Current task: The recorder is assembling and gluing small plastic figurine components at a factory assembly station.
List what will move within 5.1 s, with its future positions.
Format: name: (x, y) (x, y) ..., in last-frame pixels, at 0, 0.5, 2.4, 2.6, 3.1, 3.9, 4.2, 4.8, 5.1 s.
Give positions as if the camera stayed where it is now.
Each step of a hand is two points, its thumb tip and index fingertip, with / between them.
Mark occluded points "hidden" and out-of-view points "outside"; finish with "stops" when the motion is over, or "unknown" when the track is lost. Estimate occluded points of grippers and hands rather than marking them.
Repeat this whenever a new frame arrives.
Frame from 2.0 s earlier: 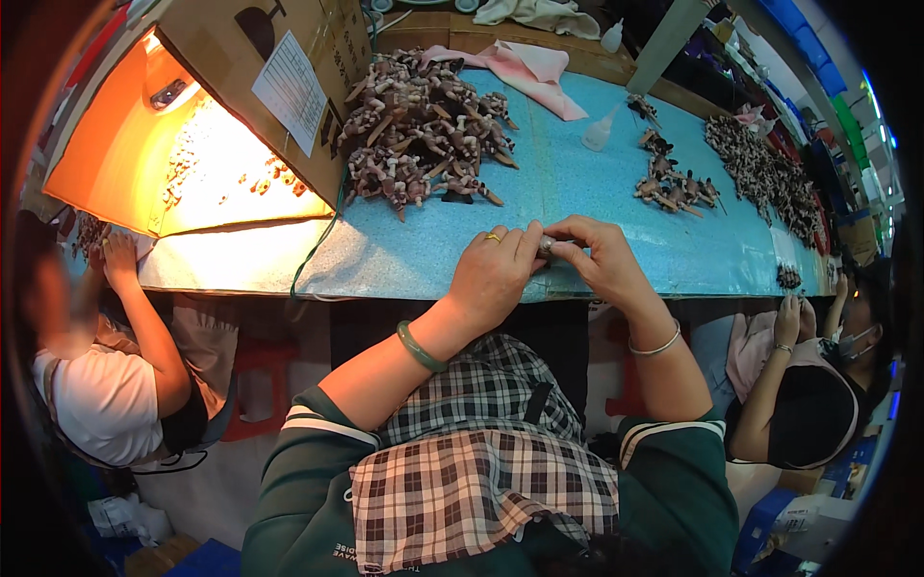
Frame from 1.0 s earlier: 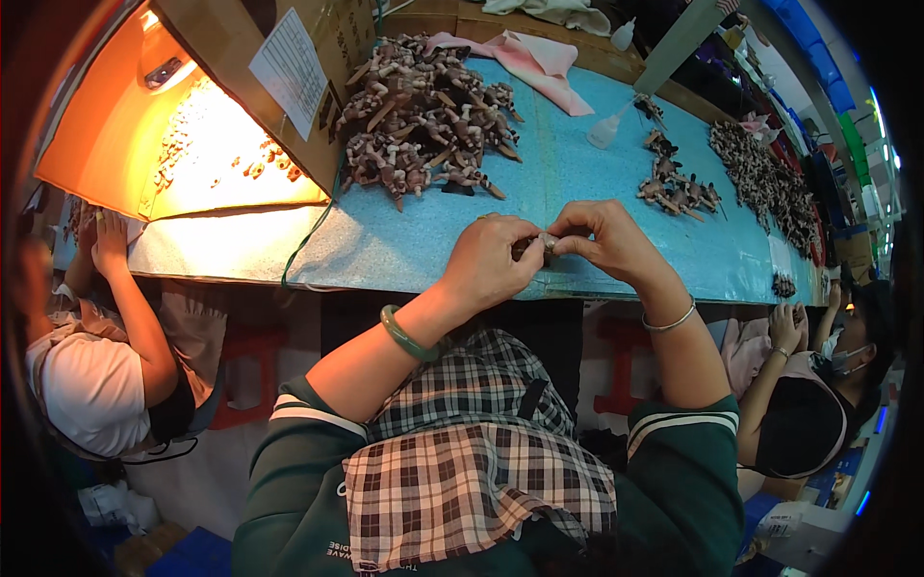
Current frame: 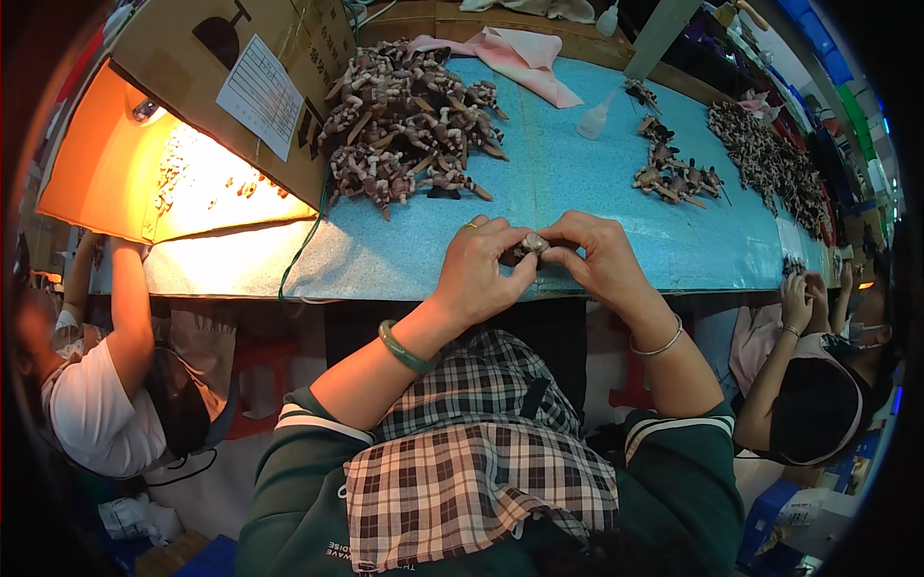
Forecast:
small brown and white plastic figurine: (528, 245) (527, 246) (549, 260) (548, 263) (536, 259) hidden hidden (532, 249) (530, 254)
left hand: (529, 259)/(531, 237) (534, 257)/(530, 244) (536, 265)/(537, 241) (534, 270)/(537, 244) (526, 263)/(525, 237) (544, 258)/(538, 234) (554, 275)/(548, 243) (524, 259)/(527, 233) (517, 266)/(523, 232)
right hand: (546, 256)/(543, 238) (548, 257)/(541, 236) (542, 258)/(550, 240) (540, 261)/(549, 243) (530, 254)/(534, 239) (546, 237)/(539, 244) (547, 251)/(540, 254) (529, 252)/(542, 228) (531, 264)/(548, 231)

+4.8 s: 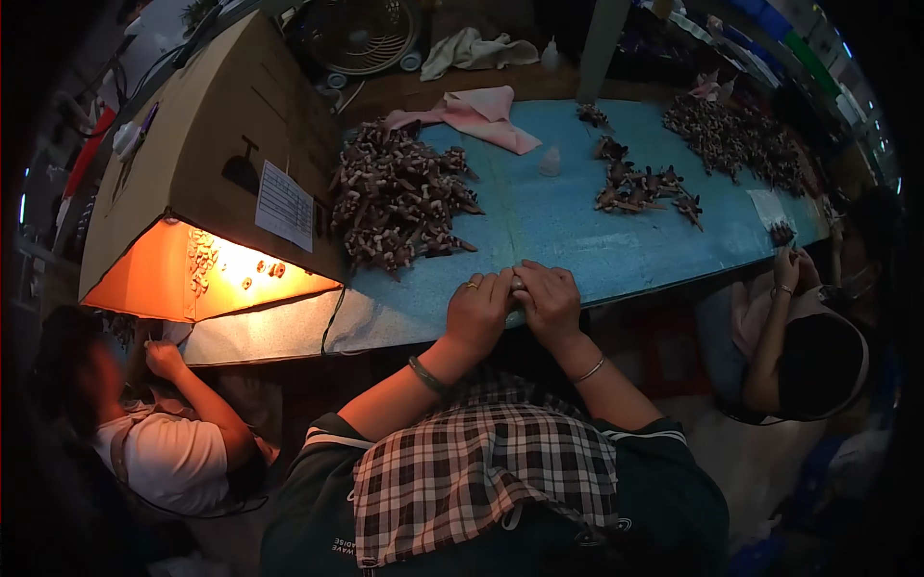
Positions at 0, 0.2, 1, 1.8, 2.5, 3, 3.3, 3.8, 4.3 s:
small brown and white plastic figurine: (517, 286) (515, 291) (492, 306) (494, 339) (506, 360) (505, 361) (505, 362) (497, 357) (489, 348)
left hand: (513, 294)/(510, 273) (508, 301)/(506, 274) (488, 307)/(497, 295) (485, 345)/(485, 330) (502, 384)/(499, 355) (504, 380)/(500, 354) (504, 382)/(501, 356) (500, 373)/(494, 346) (489, 355)/(480, 341)
right hand: (515, 289)/(522, 266) (517, 299)/(526, 269) (534, 315)/(529, 289) (507, 341)/(500, 321) (515, 367)/(506, 346) (513, 366)/(505, 348) (513, 368)/(504, 350) (509, 352)/(498, 340) (504, 345)/(492, 323)

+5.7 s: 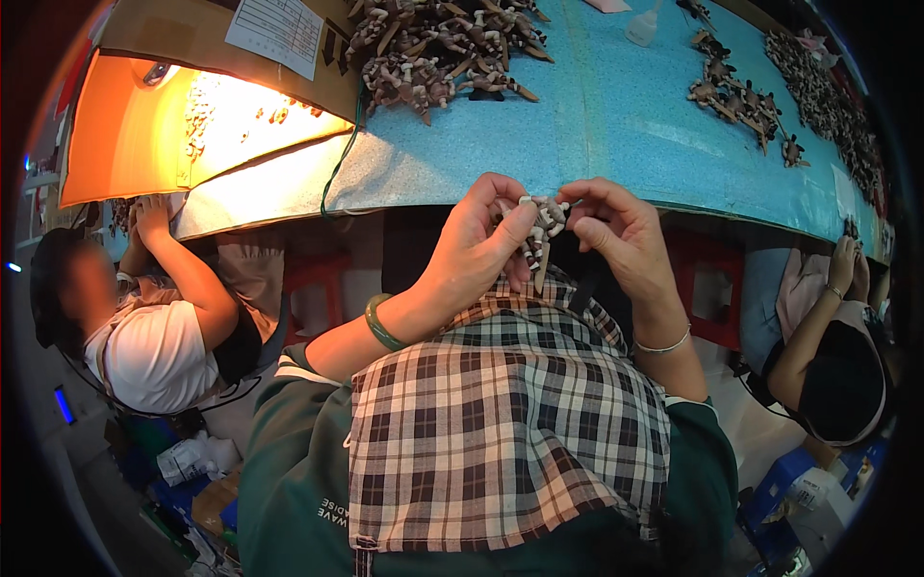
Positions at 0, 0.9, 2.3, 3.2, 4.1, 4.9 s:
small brown and white plastic figurine: (539, 228) (541, 216) (514, 193) (517, 195) (522, 200) (516, 196)
small translucent glue bottle with long nozzle: (642, 26) (642, 26) (614, 276) (598, 271) (595, 266) (669, 189)
left hand: (524, 202)/(528, 204) (530, 227)/(529, 209) (514, 222)/(502, 175) (521, 226)/(503, 194) (517, 219)/(508, 195) (515, 213)/(509, 188)
right hand: (571, 223)/(562, 195) (636, 135)/(637, 106) (600, 277)/(620, 244) (589, 272)/(600, 244) (588, 267)/(597, 240) (665, 203)/(670, 170)

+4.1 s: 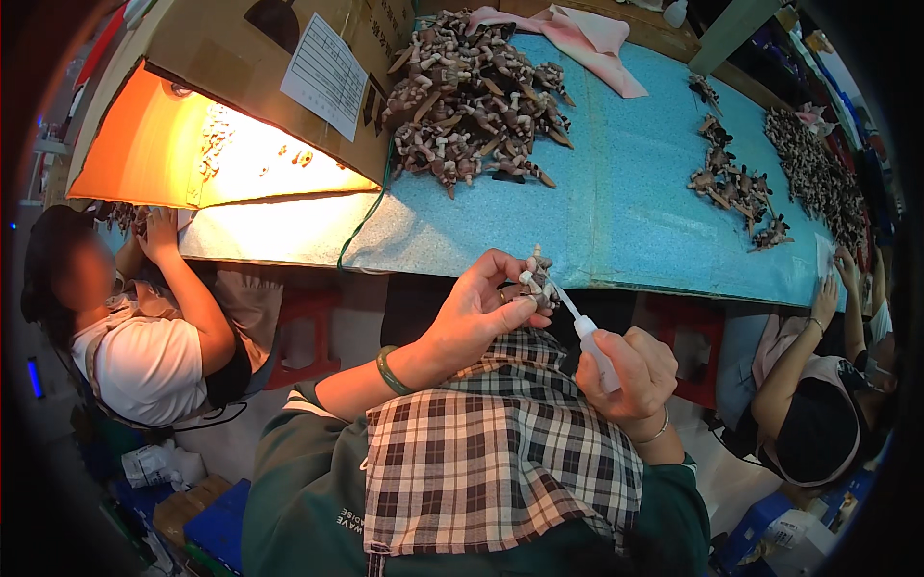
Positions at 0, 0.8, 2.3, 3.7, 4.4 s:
small brown and white plastic figurine: (536, 284) (530, 279) (547, 333) (539, 341) (533, 369)
small translucent glue bottle with long nozzle: (599, 356) (666, 289) (664, 163) stops
left hand: (530, 302)/(522, 277) (529, 296)/(523, 270) (530, 342)/(544, 325) (529, 348)/(539, 336) (520, 376)/(528, 366)
right hand: (588, 350)/(601, 331) (659, 295)/(668, 266) (556, 340)/(553, 316) (547, 345)/(547, 330) (538, 372)/(539, 356)

